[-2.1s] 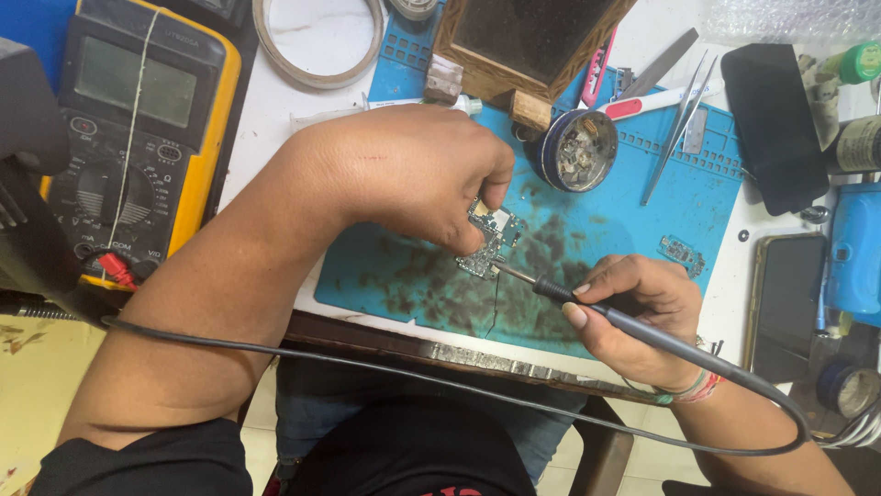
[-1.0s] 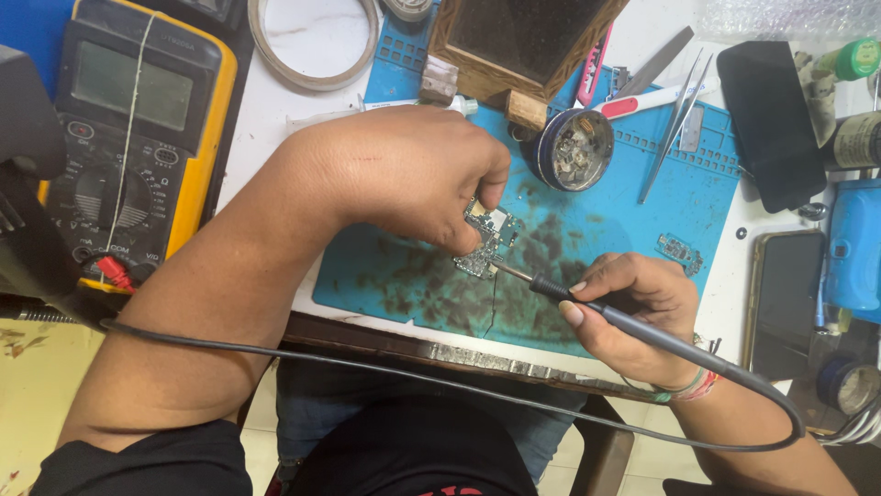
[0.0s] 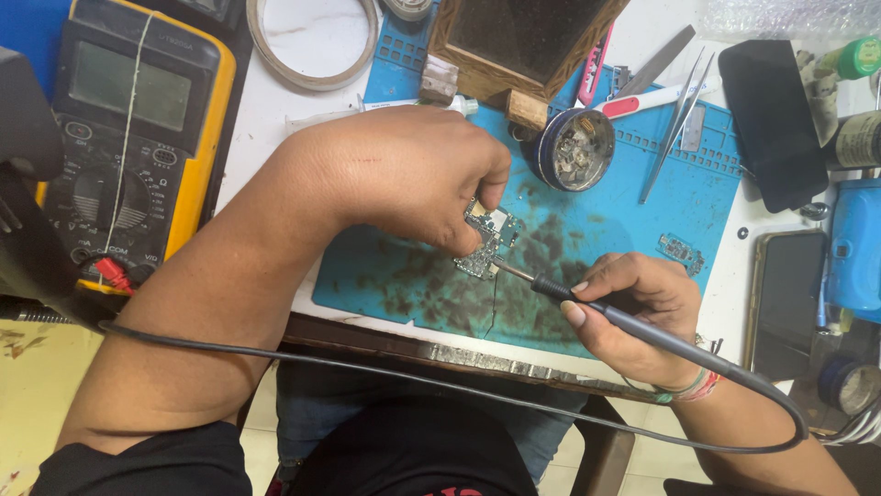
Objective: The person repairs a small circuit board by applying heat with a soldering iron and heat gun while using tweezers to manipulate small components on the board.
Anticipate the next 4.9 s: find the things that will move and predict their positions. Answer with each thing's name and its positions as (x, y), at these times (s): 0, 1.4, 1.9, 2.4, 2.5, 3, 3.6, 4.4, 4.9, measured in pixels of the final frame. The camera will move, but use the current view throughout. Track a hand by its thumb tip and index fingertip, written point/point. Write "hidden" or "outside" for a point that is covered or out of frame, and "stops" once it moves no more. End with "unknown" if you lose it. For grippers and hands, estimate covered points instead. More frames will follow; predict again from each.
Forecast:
small circuit board with metal shields: (489, 240) (512, 256) (516, 259) (511, 247) stops
grey corded soldering iron: (619, 320) (710, 278) (729, 272) (683, 299) (653, 307) (628, 304) (624, 307) (629, 302) (629, 301)
left hand: (460, 246)/(477, 202) (472, 285)/(504, 224) (495, 304)/(488, 208) (469, 275)/(491, 192) (468, 274)/(492, 193) (470, 284)/(505, 195) stops
right hand: (574, 307)/(584, 297) (717, 274)/(724, 260) (739, 268)/(742, 257) (664, 291)/(678, 285) (615, 291)/(630, 282) (588, 292)/(602, 285) (583, 297)/(595, 289) (588, 290)/(603, 285) (589, 289)/(603, 283)

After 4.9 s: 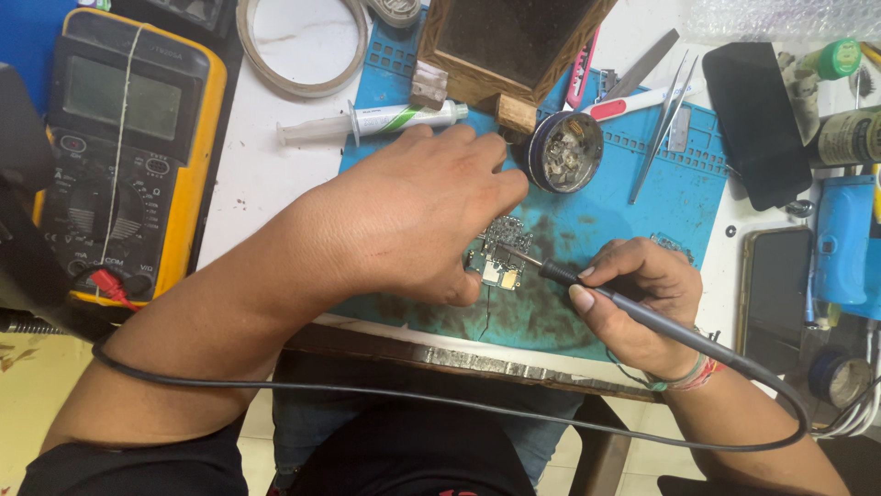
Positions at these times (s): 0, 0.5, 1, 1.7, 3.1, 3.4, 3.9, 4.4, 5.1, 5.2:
grey corded soldering iron: (619, 302) (618, 296) (615, 297) (621, 299) (623, 323) stops

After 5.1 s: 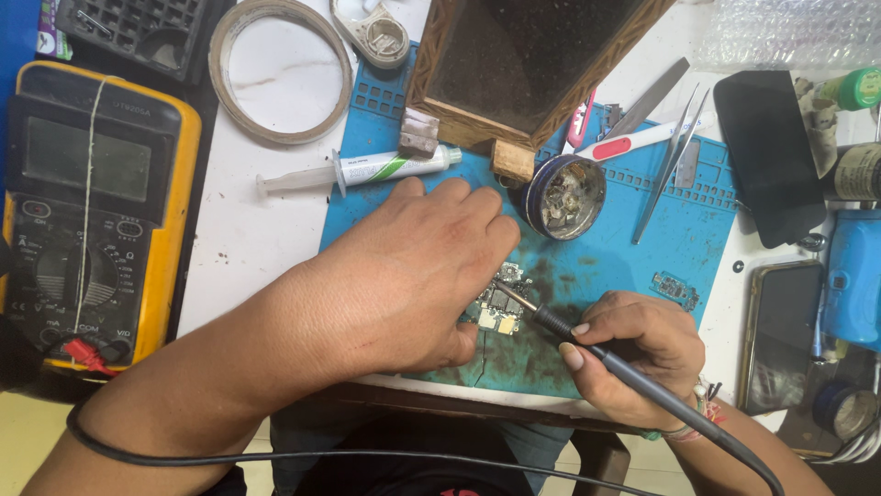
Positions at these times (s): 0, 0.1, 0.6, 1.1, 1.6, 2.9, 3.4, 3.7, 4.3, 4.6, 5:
small circuit board with metal shields: (500, 298) (500, 298) (500, 297) (499, 298) (500, 298) (472, 306) (468, 298) (470, 294) stops
grey corded soldering iron: (619, 368) (619, 368) (619, 369) (619, 369) (620, 370) (706, 349) (613, 387) (607, 386) stops
left hand: (458, 341)/(480, 254) (459, 341)/(482, 253) (461, 341)/(481, 255) (458, 340)/(484, 254) (459, 341)/(482, 255) (434, 337)/(487, 265) (437, 332)/(470, 246) (441, 330)/(473, 245) stops
right hand: (572, 345)/(586, 334) (571, 345)/(586, 334) (571, 344)/(586, 334) (571, 344)/(585, 334) (571, 345)/(586, 334) (701, 343)/(716, 335) (575, 362)/(591, 358) (558, 361)/(575, 354) stops

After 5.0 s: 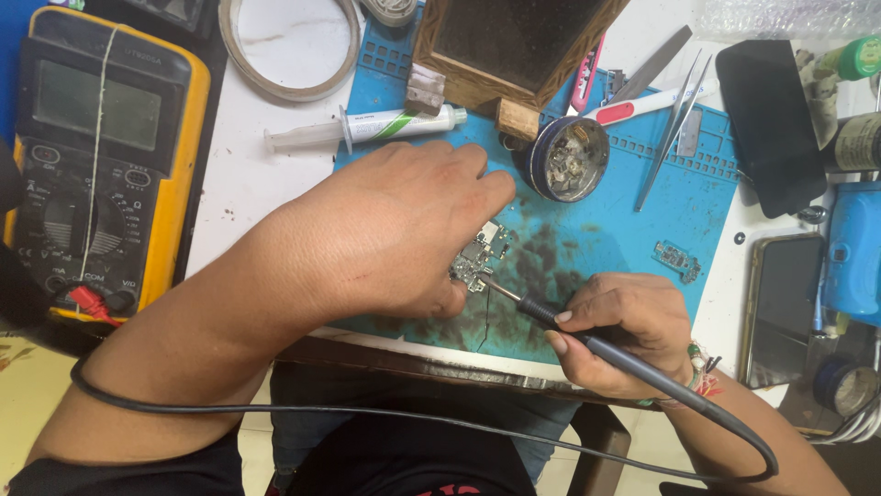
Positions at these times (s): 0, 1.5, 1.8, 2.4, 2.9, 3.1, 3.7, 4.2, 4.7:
small circuit board with metal shields: (478, 255) (490, 252) (488, 259) (484, 258) (463, 266) stops
metal tweezers: (673, 130) (673, 130) (673, 130) (673, 130) (673, 130) (677, 132) (672, 247) (597, 248) (588, 249)
left hand: (449, 295)/(481, 206) (456, 298)/(488, 196) (453, 308)/(514, 177) (465, 334)/(473, 222) (507, 391)/(480, 243) outside/(384, 428) (433, 483)/(411, 466) (450, 341)/(420, 327) (455, 338)/(423, 327)

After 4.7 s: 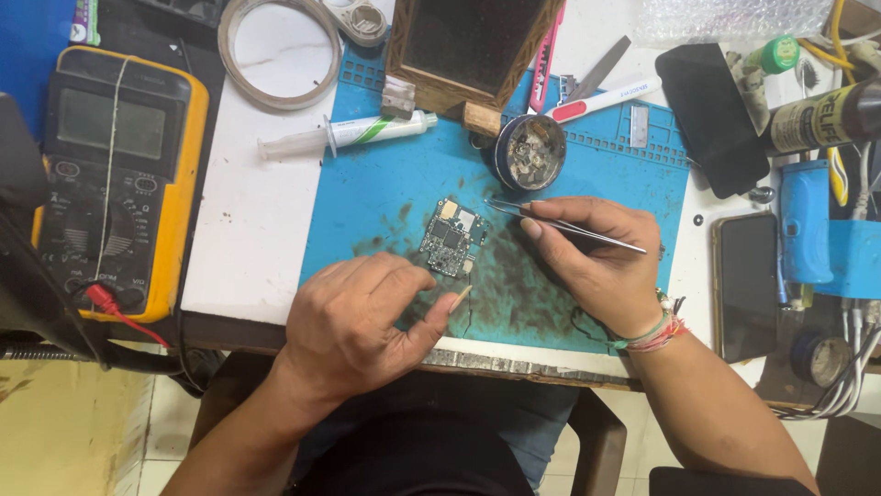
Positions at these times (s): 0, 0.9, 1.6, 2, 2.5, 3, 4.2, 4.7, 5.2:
left hand: (452, 298)/(422, 291) (432, 296)/(418, 288) (460, 299)/(443, 254) (499, 299)/(471, 213) (496, 297)/(475, 218) (493, 297)/(474, 217) (491, 299)/(470, 226) (110, 401)/(124, 361) outside/(47, 251)

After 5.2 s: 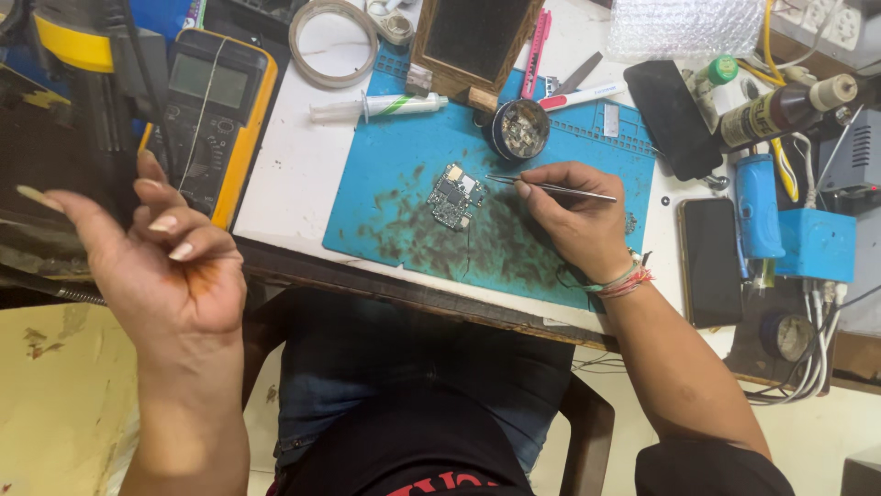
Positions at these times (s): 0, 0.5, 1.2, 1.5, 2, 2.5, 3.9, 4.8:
small circuit board with metal shields: (454, 197) (454, 197) (454, 197) (454, 197) (472, 191) (450, 192) stops
metal tweezers: (552, 187) (551, 194) (556, 199) (553, 212) (543, 219) (539, 207) (531, 212) (531, 214)
black and yellow heat gun: (90, 90) (90, 80) (70, 315) (143, 243) (400, 123) (380, 25) (400, 44) (397, 46)
left hand: (48, 192)/(143, 164) (62, 163)/(142, 142) (7, 387)/(82, 246) (136, 366)/(195, 260) (263, 148)/(314, 147) (443, 21)/(422, 67) (471, 46)/(440, 85) (470, 50)/(441, 78)
right hand: (525, 189)/(524, 178) (525, 195)/(523, 183) (525, 202)/(526, 192) (520, 216)/(522, 209) (508, 226)/(507, 216) (510, 213)/(511, 203) (505, 218)/(502, 206) (506, 220)/(503, 206)

